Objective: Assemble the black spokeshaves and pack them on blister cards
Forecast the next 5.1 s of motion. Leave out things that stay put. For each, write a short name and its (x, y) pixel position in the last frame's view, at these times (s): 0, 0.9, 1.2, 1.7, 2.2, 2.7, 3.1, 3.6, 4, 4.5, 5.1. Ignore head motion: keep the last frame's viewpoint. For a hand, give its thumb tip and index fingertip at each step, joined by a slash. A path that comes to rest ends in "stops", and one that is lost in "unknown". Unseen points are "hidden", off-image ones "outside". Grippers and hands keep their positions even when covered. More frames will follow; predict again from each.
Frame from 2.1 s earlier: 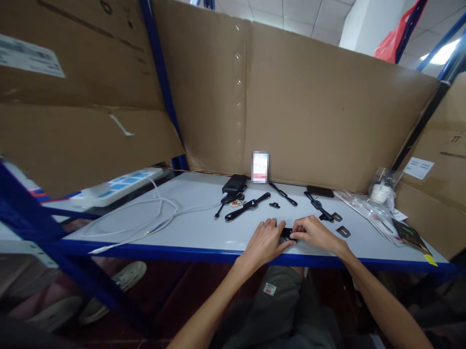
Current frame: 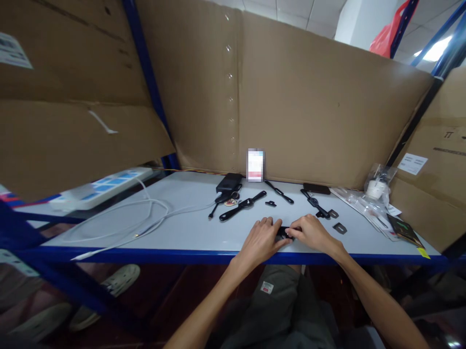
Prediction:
black spokeshave: (283, 233) (284, 233) (287, 232) (287, 233) (286, 232) (287, 229) (288, 211) (287, 217) (286, 217) (286, 219) (286, 221)
left hand: (289, 237)/(280, 230) (290, 237)/(280, 231) (288, 239)/(279, 231) (284, 238)/(278, 232) (286, 239)/(279, 230) (285, 235)/(277, 227) (287, 216)/(278, 212) (285, 223)/(278, 219) (286, 223)/(278, 220) (285, 225)/(278, 221) (287, 228)/(278, 221)
right hand: (288, 230)/(293, 240) (291, 226)/(292, 232) (295, 242)/(295, 229) (295, 232)/(294, 228) (291, 226)/(289, 231) (297, 232)/(296, 227) (299, 212)/(295, 211) (292, 222)/(292, 217) (292, 216)/(293, 217) (290, 221)/(293, 219) (290, 223)/(293, 222)

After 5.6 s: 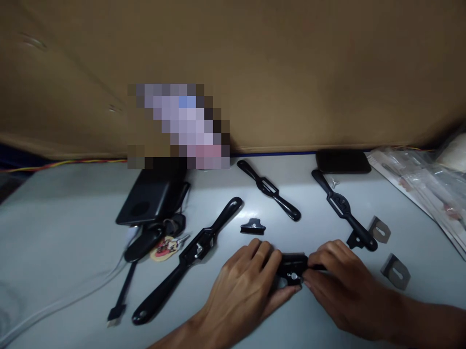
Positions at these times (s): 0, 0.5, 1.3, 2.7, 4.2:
black spokeshave: (293, 266) (292, 269) (290, 266) (294, 269) (238, 232)
left hand: (296, 282)/(276, 265) (296, 283)/(278, 262) (291, 274)/(278, 269) (296, 283)/(278, 267) (261, 243)/(264, 244)
right hand: (315, 278)/(309, 287) (315, 282)/(310, 293) (293, 269)/(306, 287) (315, 263)/(317, 265) (402, 258)/(395, 241)

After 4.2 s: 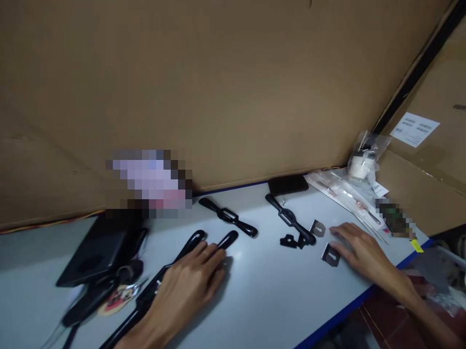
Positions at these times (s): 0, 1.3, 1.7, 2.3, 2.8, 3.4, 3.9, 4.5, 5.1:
black spokeshave: (199, 266) (183, 268) (190, 265) stops
black spokeshave: (229, 216) (257, 212) (253, 292) (257, 300) (252, 278) (258, 278) (256, 283) stops
slotted steel blade: (331, 256) (331, 256) (331, 256) (275, 253) (276, 236) (259, 279) (257, 285) stops
small silver thumbscrew: (284, 202) (284, 202) (284, 202) (284, 202) (284, 202) (284, 202) (284, 202) (284, 202) (292, 209)
left hand: (221, 262)/(225, 265) (199, 249)/(210, 247) (226, 286)/(241, 279) (261, 314)/(240, 299) (248, 288)/(237, 286) (250, 288)/(240, 290) (251, 295)/(238, 296) stops
right hand: (330, 242)/(327, 232) (276, 215)/(281, 223) (282, 271)/(288, 279) (269, 260)/(270, 249) (267, 238)/(264, 235) (255, 261)/(247, 269) (293, 211)/(289, 216) (298, 200)/(283, 195) (290, 216)/(287, 215)

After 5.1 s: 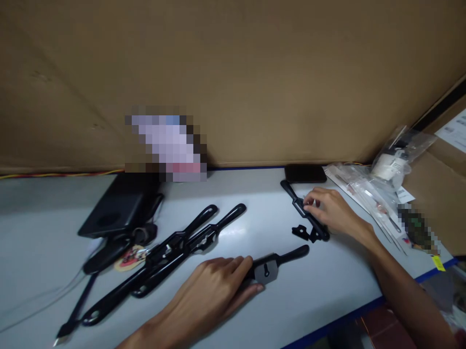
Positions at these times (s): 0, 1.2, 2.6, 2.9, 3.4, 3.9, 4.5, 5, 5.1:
black blade cap: (301, 232) (267, 269) (262, 271) stops
small silver thumbscrew: (309, 202) (305, 200) (305, 200) (306, 200) (308, 200) (267, 268) (264, 272) stops
right hand: (305, 208)/(303, 207) (271, 263)/(261, 267) (269, 268)/(274, 265) (303, 200)/(300, 205) (308, 201)/(311, 203) (272, 265)/(273, 273) (279, 273)/(274, 280) (269, 276)/(263, 285) (266, 274)/(259, 283)

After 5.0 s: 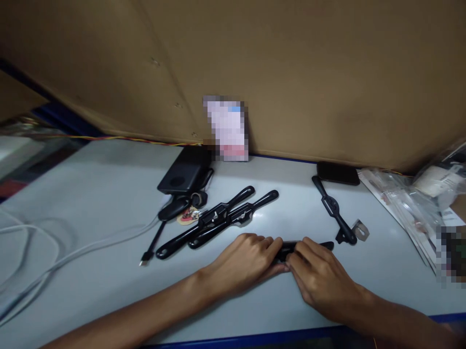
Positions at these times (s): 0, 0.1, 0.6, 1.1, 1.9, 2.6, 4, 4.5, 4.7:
right hand: (296, 263)/(289, 269) (294, 260)/(286, 266) (298, 257)/(290, 264) (292, 258)/(288, 264) (291, 255)/(298, 261) (293, 266)/(294, 264) (300, 259)/(302, 267) (299, 259)/(302, 268) (297, 262)/(299, 273)

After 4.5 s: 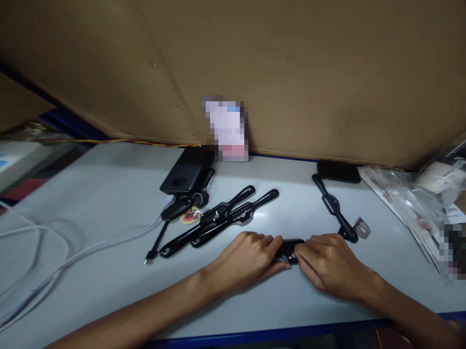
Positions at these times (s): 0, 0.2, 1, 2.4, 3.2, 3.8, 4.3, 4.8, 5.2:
black spokeshave: (291, 250) (291, 249) (290, 252) (287, 250) (291, 251) (287, 248) (279, 224) (290, 196) (290, 196)
black spokeshave: (331, 205) (331, 205) (331, 205) (331, 205) (331, 205) (331, 205) (331, 205) (341, 209) (353, 223)
black blade cap: (291, 253) (289, 252) (291, 254) hidden (292, 254) (285, 237) (280, 226) (291, 197) (291, 197)
small silver thumbscrew: (293, 256) (289, 257) (292, 256) hidden (293, 256) (286, 239) (281, 227) (292, 196) (292, 195)
left hand: (290, 262)/(273, 253) (290, 262)/(273, 253) (289, 267)/(270, 256) (289, 264)/(272, 254) (289, 265)/(272, 253) (288, 261)/(270, 254) (274, 235)/(262, 229) (275, 242)/(278, 235) (277, 249)/(285, 247)
right hand: (299, 257)/(302, 266) (297, 260)/(300, 271) (301, 261)/(307, 250) (291, 253)/(296, 263) (301, 253)/(298, 252) (293, 258)/(293, 264) (334, 199)/(341, 202) (339, 213)/(336, 208) (347, 217)/(350, 220)

